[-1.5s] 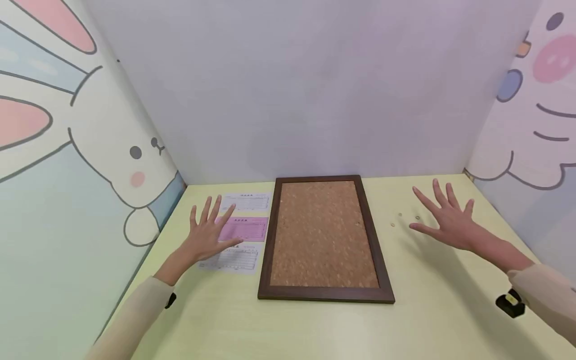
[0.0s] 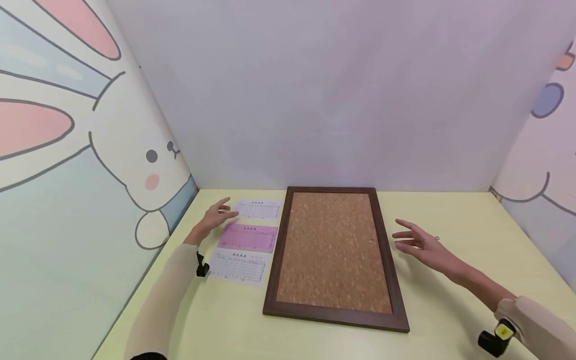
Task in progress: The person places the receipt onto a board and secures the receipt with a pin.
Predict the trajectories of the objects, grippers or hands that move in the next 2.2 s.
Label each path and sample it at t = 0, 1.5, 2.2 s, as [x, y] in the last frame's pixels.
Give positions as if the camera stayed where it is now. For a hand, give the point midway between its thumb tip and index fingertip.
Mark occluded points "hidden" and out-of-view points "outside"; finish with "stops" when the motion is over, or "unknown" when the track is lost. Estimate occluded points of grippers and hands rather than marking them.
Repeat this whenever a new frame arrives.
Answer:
right hand: [401, 234] [390, 250] [392, 246]

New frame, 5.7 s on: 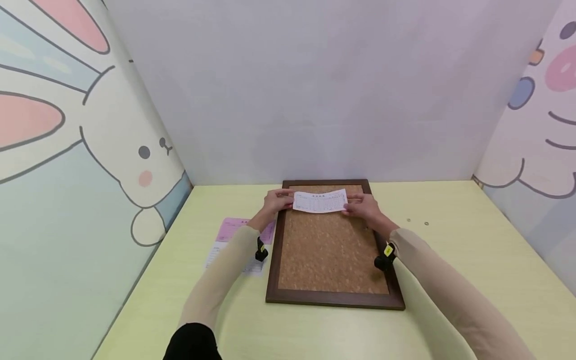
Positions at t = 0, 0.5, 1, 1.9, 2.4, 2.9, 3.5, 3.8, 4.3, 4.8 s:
small metal pin: [409, 220] [409, 220] [409, 220] [409, 220] [410, 221] [400, 216] [354, 233] [352, 234] [352, 228] [351, 217]
left hand: [294, 197] [297, 201] [300, 204] stops
right hand: [347, 203] [348, 204] [351, 206] [401, 216] [414, 223] [404, 217] [358, 233] [356, 235] [356, 229] [354, 221]

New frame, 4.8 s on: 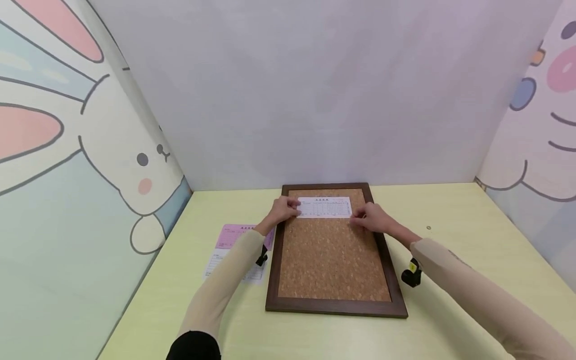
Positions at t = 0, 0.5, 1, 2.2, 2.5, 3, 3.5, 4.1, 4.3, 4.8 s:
pink paper receipt: [237, 235] [237, 235] [237, 235] [237, 235] [237, 235] [237, 235] [237, 235] [237, 235] [237, 235] [250, 238]
small metal pin: [350, 220] [325, 199] [325, 199] [325, 199] [325, 199] hidden hidden hidden hidden hidden
left hand: [300, 209] [300, 210] [301, 210] [301, 210] [301, 210] [301, 212] [281, 215] [241, 224] [228, 229] [221, 233]
right hand: [353, 225] [328, 201] [328, 200] [329, 203] [329, 202] [340, 209] [376, 222] [380, 231] stops

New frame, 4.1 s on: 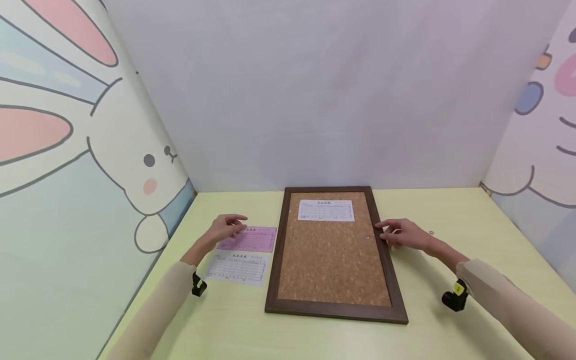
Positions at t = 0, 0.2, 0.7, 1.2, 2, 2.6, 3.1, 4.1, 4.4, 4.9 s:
pink paper receipt: [248, 239] [248, 239] [248, 239] [248, 237] [246, 237] [247, 228] [240, 216] [248, 200] [264, 208] [300, 226]
left hand: [243, 225] [230, 230] [223, 234] [224, 236] [217, 235] [216, 227] [212, 220] [221, 211] [233, 213] [265, 222]
right hand: [381, 234] [383, 236] [382, 237] [382, 237] [382, 236] [380, 232] [366, 234] [352, 236] [345, 234] [338, 226]

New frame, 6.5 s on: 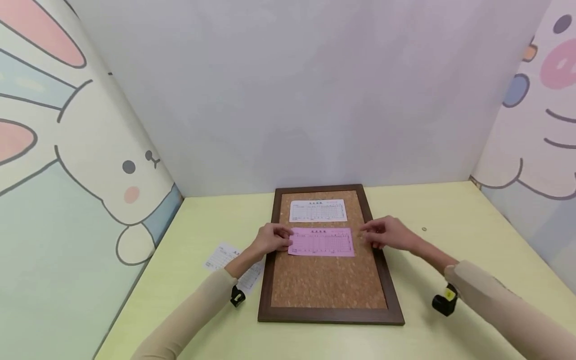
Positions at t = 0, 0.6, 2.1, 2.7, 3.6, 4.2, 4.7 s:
small gold pin: [399, 238] [399, 236] [332, 255] [332, 248] [325, 230] stops
right hand: [365, 236] [405, 237] [335, 259] [334, 253] [327, 234] [324, 231] [324, 231]

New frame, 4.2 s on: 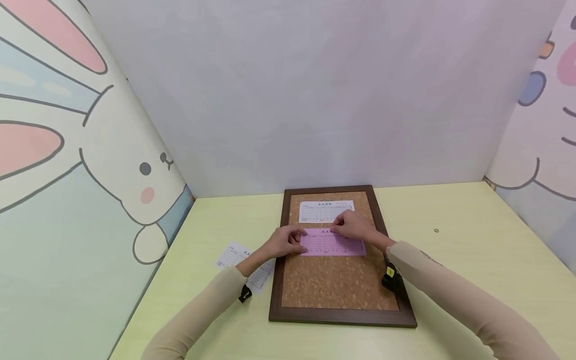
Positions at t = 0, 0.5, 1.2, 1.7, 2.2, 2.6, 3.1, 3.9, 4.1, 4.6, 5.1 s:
white paper receipt: [241, 261] [241, 261] [241, 261] [241, 261] [241, 261] [244, 265] [245, 265] [237, 250] [243, 237] [296, 254] [323, 269]
left hand: [307, 246] [306, 246] [307, 247] [306, 246] [241, 243] [227, 249] [228, 252] [211, 242] [216, 236] [269, 248] [296, 260]
right hand: [334, 232] [333, 231] [334, 231] [335, 230] [346, 260] [344, 273] [347, 273] [330, 270] [321, 264] [331, 254] [355, 260]

